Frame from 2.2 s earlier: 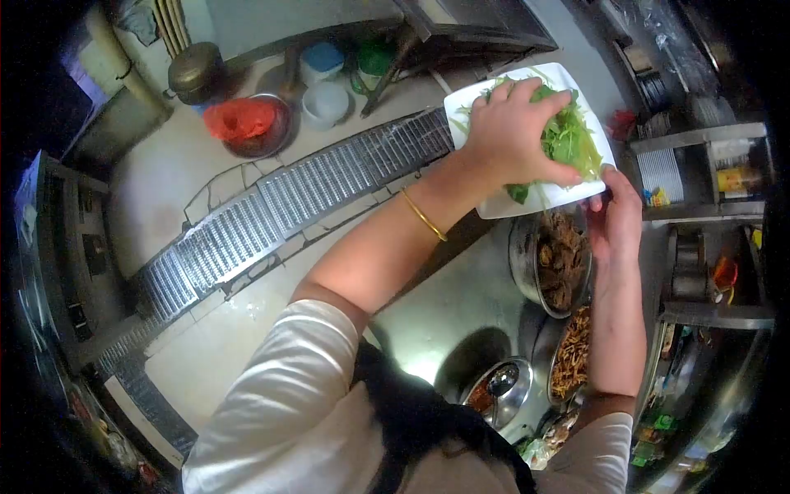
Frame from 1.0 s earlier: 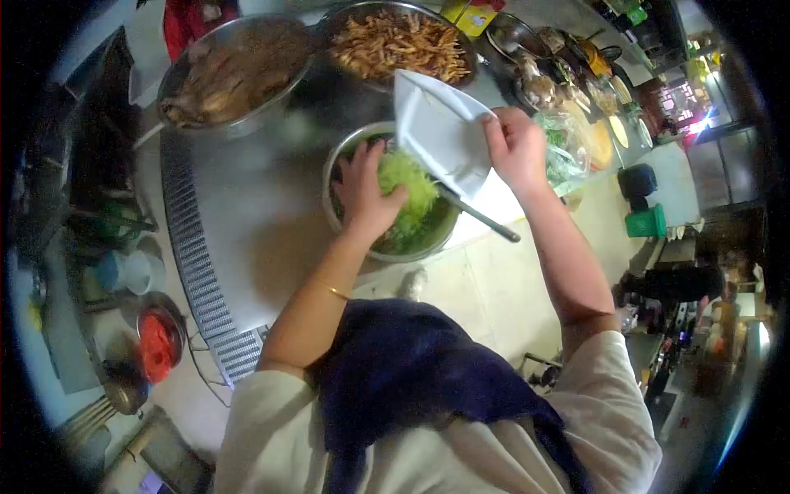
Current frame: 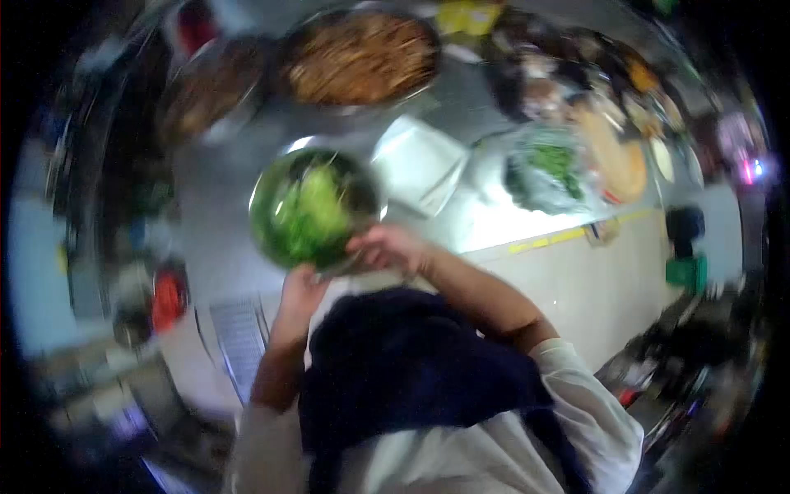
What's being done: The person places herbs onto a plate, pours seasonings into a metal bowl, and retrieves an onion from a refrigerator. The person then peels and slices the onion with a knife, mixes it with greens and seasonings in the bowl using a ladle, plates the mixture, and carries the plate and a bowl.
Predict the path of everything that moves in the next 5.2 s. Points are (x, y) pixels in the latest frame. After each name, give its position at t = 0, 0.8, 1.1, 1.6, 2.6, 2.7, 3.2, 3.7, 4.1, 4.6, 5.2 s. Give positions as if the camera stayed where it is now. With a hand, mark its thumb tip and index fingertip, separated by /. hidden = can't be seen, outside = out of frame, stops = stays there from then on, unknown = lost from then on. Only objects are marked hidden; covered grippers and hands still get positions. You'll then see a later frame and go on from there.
bunch of shredded greens and herbs: (311, 212) (295, 213) (293, 203) stops
steel mixing bowl: (316, 207) (307, 202) (294, 194) stops
long metal ladle: (358, 222) (327, 199) (347, 192) hidden hidden hidden hidden hidden hidden hidden hidden
steel refrigerator door: hidden hidden (481, 261) (541, 272) (570, 296) (570, 296) (575, 287) (637, 241) hidden hidden hidden
red onion piece: hidden hidden hidden hidden hidden hidden (514, 249) (610, 249) (651, 179) (676, 155) (669, 139)
left hand: (307, 266)/(312, 259) (299, 254)/(299, 244) (325, 339)/(325, 329) (443, 351)/(434, 343) (468, 202)/(448, 193) (468, 201)/(450, 193) (511, 243)/(514, 247) (614, 246)/(609, 241) (652, 181)/(648, 171) (679, 163)/(671, 145) (666, 147)/(669, 131)
right hand: (366, 234)/(352, 240) (381, 238)/(360, 216) (469, 294)/(468, 289) (495, 337)/(493, 330) (597, 389)/(607, 383) (596, 390)/(606, 383) (560, 374)/(575, 364) (573, 300)/(581, 289) (660, 187)/(659, 181) (679, 162)/(679, 152) (673, 146)/(672, 136)

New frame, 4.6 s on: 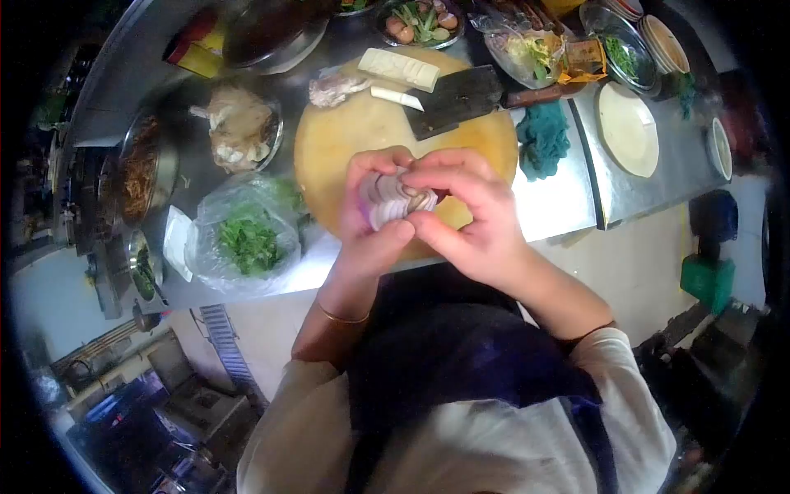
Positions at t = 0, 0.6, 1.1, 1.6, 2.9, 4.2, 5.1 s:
red onion piece: (393, 199) (413, 133) (458, 110) (529, 59) (428, 96) (384, 178) (386, 177)
cleaver with wooden handle: (462, 100) (462, 100) (462, 100) hidden (463, 96) (393, 178) (387, 185)
left hand: (413, 222)/(392, 162) (433, 153)/(422, 101) (464, 135)/(471, 91) (543, 74)/(534, 47) (455, 105)/(430, 77) (375, 196)/(377, 185) (372, 194)/(372, 187)
right hand: (419, 216)/(417, 181) (448, 148)/(437, 113) (484, 130)/(490, 105) (541, 75)/(549, 61) (526, 92)/(515, 75) (441, 230)/(435, 207) (442, 243)/(440, 221)

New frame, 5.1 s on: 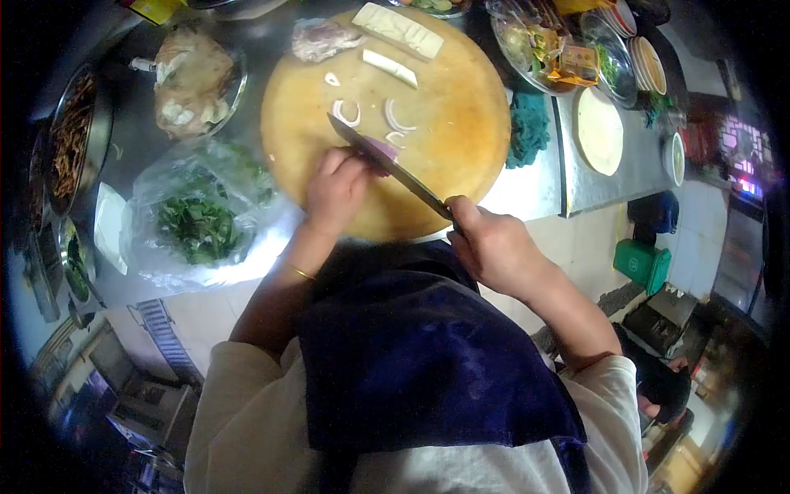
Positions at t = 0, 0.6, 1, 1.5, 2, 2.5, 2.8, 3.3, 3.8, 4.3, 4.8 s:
bunch of shredded greens and herbs: (77, 268) (77, 268) (77, 268) (77, 268) (77, 268) (77, 268) (73, 265) (65, 294) (68, 295) (63, 282) (63, 280)
steel mixing bowl: (77, 262) (77, 262) (77, 262) (77, 262) (77, 262) (85, 257) (85, 257) (78, 279) (83, 281) (73, 265) (72, 265)
long metal ladle: hidden hidden hidden (85, 280) (85, 280) (85, 280) (85, 280) (66, 309) stops
red onion piece: (378, 152) (381, 148) (401, 137) (168, 189) (98, 258) (81, 283) (83, 282) (72, 306) (75, 309) (64, 281) (61, 271)
cleaver with wooden handle: (385, 163) (477, 145) (418, 161) (198, 198) (62, 254) (120, 152) (125, 159) stops
left hand: (361, 171)/(362, 163) (366, 109)/(355, 79) (423, 150)/(410, 113) (159, 208)/(126, 200) (61, 283)/(62, 276) (83, 302)/(89, 292) (88, 302)/(88, 297) (83, 323)/(82, 320) (82, 327)/(84, 319) (78, 314)/(80, 305) (74, 310)/(77, 300)
right hand: (458, 237)/(460, 214) (498, 219)/(497, 208) (434, 221)/(436, 211) (237, 287)/(228, 267) (79, 314)/(69, 286) (124, 216)/(113, 193) (117, 290)/(103, 266) (88, 339)/(78, 317) (76, 333)/(68, 322) (70, 324)/(65, 312) (69, 324)/(64, 313)

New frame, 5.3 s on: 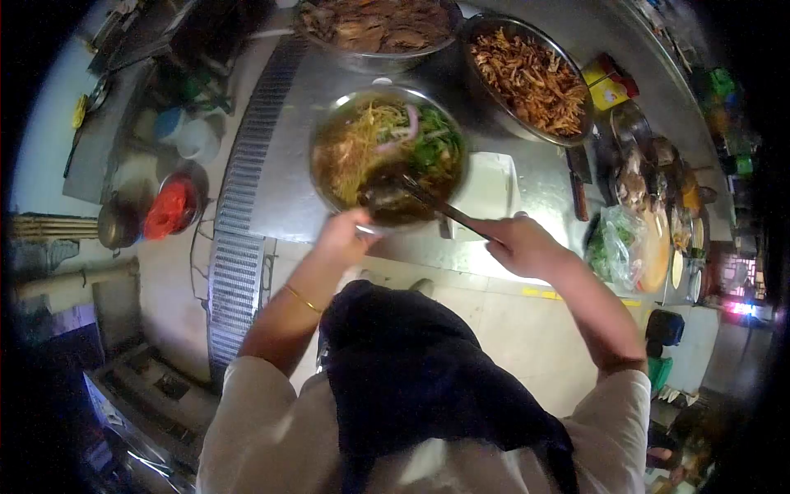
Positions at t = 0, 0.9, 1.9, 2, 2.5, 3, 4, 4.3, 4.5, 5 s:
bunch of shredded greens and herbs: (395, 148) (385, 161) (304, 174) (286, 179) (313, 189) (428, 190) (460, 180) (450, 208) (436, 199) (428, 179)
steel mixing bowl: (388, 158) (388, 153) (304, 171) (284, 183) (318, 179) (408, 169) (467, 186) (452, 186) (440, 176) (432, 179)
long metal ladle: (430, 201) (436, 180) (335, 199) (310, 208) (349, 200) (473, 212) (551, 244) (501, 219) (519, 190) (509, 228)
small curved onion slice: (383, 82) (383, 82) (383, 82) (383, 82) (348, 145) hidden hidden hidden hidden hidden
left hand: (368, 218)/(371, 212) (367, 209)/(370, 206) (302, 237)/(306, 222) (283, 249)/(287, 232) (320, 246)/(322, 233) (410, 236)/(411, 226) (479, 253)/(462, 227) (449, 253)/(447, 230) (443, 249)/(413, 215) (444, 248)/(427, 220)
right hand: (496, 238)/(473, 215) (489, 219)/(471, 192) (386, 172)/(385, 159) (386, 110)/(393, 113) (362, 177)/(357, 146) (523, 245)/(503, 223) (561, 276)/(547, 255) (543, 258)/(531, 228) (536, 249)/(528, 223) (524, 277)/(513, 249)

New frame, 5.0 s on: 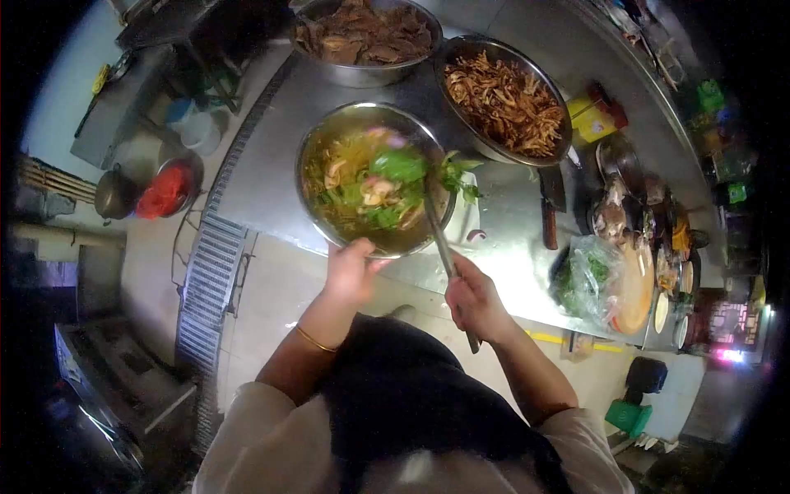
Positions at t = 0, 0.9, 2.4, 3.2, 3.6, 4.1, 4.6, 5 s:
white square plate: (464, 210) (464, 210) (464, 210) (464, 210) (464, 210) (428, 215) (409, 211) (397, 213)
bunch of shredded greens and herbs: (374, 182) (384, 176) (341, 205) (341, 205) (340, 200) (335, 205) (329, 211) (341, 202)
steel mixing bowl: (377, 180) (398, 182) (336, 185) (336, 185) (336, 184) (323, 193) (313, 206) (325, 199)
long metal ladle: (437, 228) (454, 228) (406, 189) (392, 183) (355, 204) (342, 245) (340, 257) (350, 208)
pinch of vegetable shreds: hidden hidden (355, 206) (510, 477) (510, 477) (510, 477) (510, 477) hidden
left hand: (371, 243)/(363, 217) (391, 245)/(378, 212) (315, 163)/(311, 156) (164, 183)/(176, 204) (293, 228)/(293, 224) (289, 251)/(300, 237) (293, 279)/(299, 264) (322, 266)/(327, 252)
right hand: (450, 281)/(444, 253) (465, 275)/(458, 248) (423, 252)/(420, 231) (415, 244)/(410, 219) (405, 249)/(389, 222) (474, 237)/(472, 225) (451, 219)/(459, 202) (411, 261)/(398, 221)

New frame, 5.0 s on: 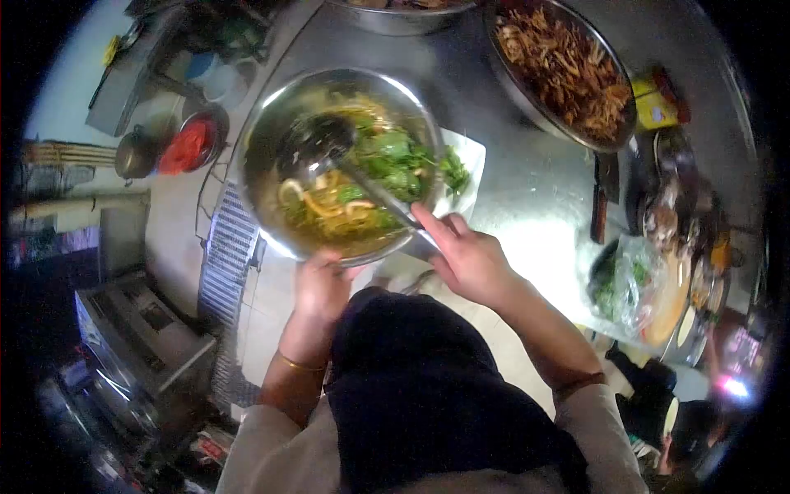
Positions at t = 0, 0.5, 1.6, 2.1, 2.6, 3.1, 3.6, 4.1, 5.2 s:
bunch of shredded greens and herbs: (360, 173) (400, 156) (401, 166) (386, 144) (409, 184) stops
steel mixing bowl: (342, 167) (383, 134) (356, 100) (359, 87) (407, 83) (399, 83) (370, 64) (388, 61) hidden
long metal ladle: (368, 185) (460, 131) (473, 213) (481, 225) (460, 175) (462, 208) (467, 208) (471, 229) hidden
left hand: (333, 251)/(342, 231) (350, 209)/(357, 194) (360, 168)/(350, 142) (353, 152)/(350, 131) (353, 133)/(362, 128) (354, 124)/(358, 118) (340, 112)/(346, 107) (348, 117)/(373, 114) (697, 172)/(683, 162)
right hand: (439, 256)/(428, 206) (524, 217)/(511, 177) (487, 291)/(487, 263) (514, 297)/(514, 270) (509, 265)/(506, 223) (487, 298)/(492, 263) (489, 288)/(492, 257) (510, 332)/(514, 298) (698, 237)/(705, 234)

